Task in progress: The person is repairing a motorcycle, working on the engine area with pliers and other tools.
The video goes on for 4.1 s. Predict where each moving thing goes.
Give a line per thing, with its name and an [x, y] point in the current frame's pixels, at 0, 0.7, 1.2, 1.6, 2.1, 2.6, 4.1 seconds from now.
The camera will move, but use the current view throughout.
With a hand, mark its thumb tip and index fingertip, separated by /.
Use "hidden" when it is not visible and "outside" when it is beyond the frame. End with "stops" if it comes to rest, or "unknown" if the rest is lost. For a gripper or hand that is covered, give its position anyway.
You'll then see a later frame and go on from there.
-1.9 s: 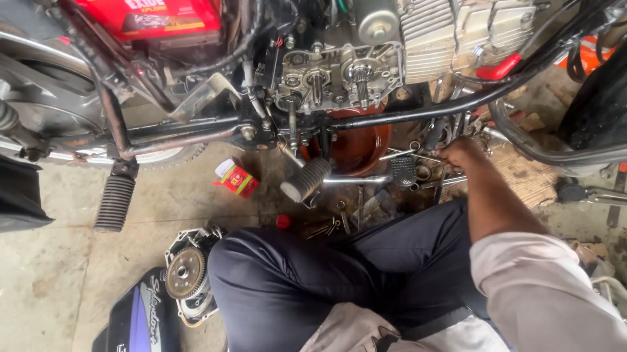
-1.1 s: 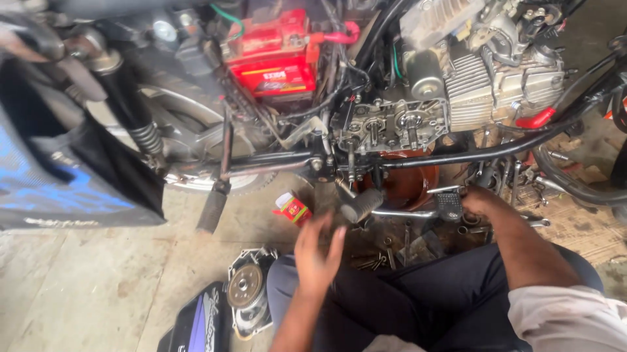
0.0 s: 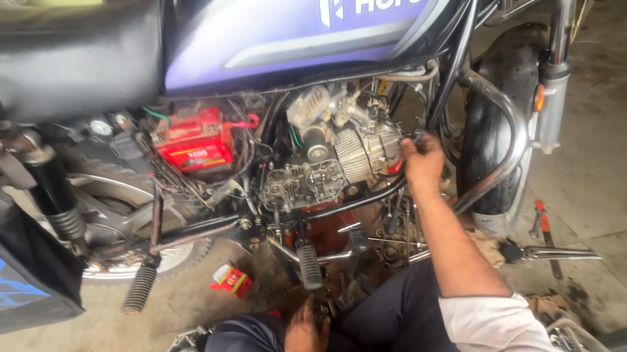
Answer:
left hand: [326, 320]/[307, 294] [331, 330]/[316, 303] [333, 332]/[317, 303] [334, 336]/[319, 306] [335, 335]/[320, 306] [334, 336]/[321, 306] [339, 341]/[326, 313]
right hand: [404, 140]/[413, 134] [387, 120]/[394, 124] [388, 126]/[393, 121] [382, 135]/[391, 134] [411, 145]/[409, 142] [405, 149]/[411, 146] [387, 148]/[388, 152]

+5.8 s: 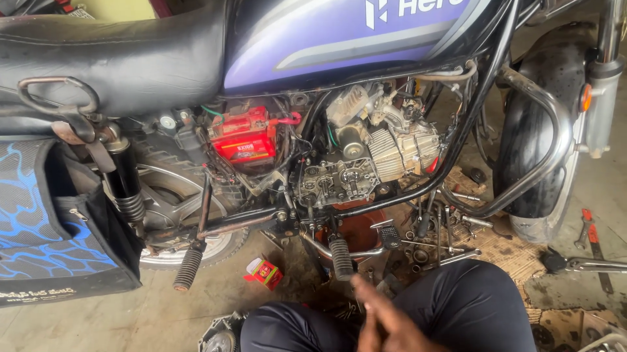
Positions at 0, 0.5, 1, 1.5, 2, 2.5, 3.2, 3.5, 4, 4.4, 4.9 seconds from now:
right hand: [406, 309]/[372, 306] [387, 290]/[367, 278] [430, 311]/[392, 278] [406, 291]/[377, 286] [422, 334]/[390, 285] [401, 291]/[394, 282] [389, 296]/[386, 293] stops

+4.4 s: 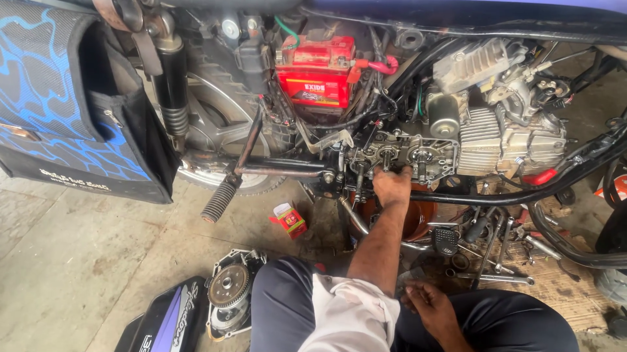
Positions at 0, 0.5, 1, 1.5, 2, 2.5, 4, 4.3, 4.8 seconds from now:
left hand: [408, 168]/[384, 170] [405, 169]/[378, 170] [407, 170]/[378, 169] [406, 169]/[379, 170] [406, 168]/[380, 169] [405, 169]/[382, 169] [402, 168]/[384, 167] [404, 166]/[388, 163] [411, 155]/[391, 161]
right hand: [410, 290]/[406, 285] [408, 289]/[404, 285] [407, 289]/[403, 287] [406, 288]/[404, 286] [407, 288]/[403, 286] [406, 289]/[403, 286] [401, 291]/[399, 287] [428, 277]/[430, 272] [454, 215]/[454, 214]

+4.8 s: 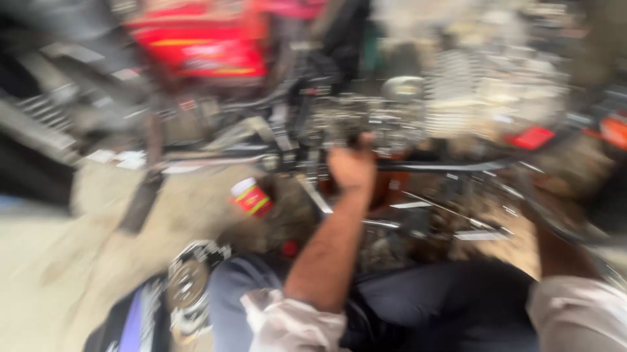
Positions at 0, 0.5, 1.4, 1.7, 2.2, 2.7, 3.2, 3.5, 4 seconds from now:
red-handled pliers: hidden hidden hidden hidden hidden [506, 294] [372, 297] [352, 251] [335, 188]
left hand: [373, 135]/[353, 138] [369, 132]/[348, 138] [369, 131]/[351, 133] [368, 131]/[348, 131] [392, 170]/[353, 156] [368, 324]/[362, 296] [364, 304]/[379, 295] [339, 241]/[355, 235] [333, 194]/[334, 173]
right hand: [433, 179]/[434, 176] [387, 166]/[390, 162] [517, 221]/[526, 217] [508, 202]/[516, 197] [498, 222]/[516, 224] [547, 320]/[535, 308] outside/[395, 302] [367, 313]/[356, 261] [328, 217]/[341, 187]

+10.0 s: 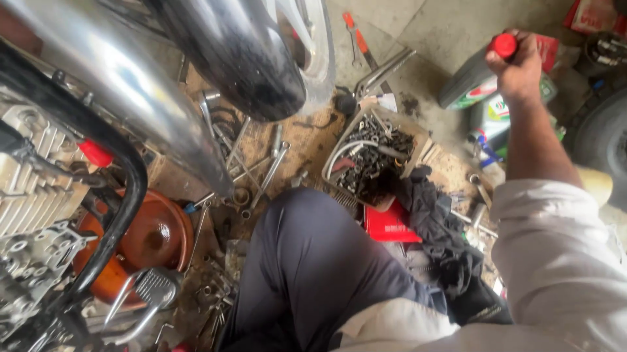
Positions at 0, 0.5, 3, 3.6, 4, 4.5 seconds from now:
red-handled pliers: hidden [180, 343] [316, 163] [158, 327] outside [169, 327]
grey oil bottle with red cap: [476, 76] [464, 108] stops
black rag: [441, 227] [426, 243] [425, 238] stops
right hand: [486, 55]/[504, 38] [409, 238]/[422, 189] [373, 167]/[365, 151] [244, 213]/[229, 209] [428, 189]/[436, 168] [458, 223]/[459, 205]

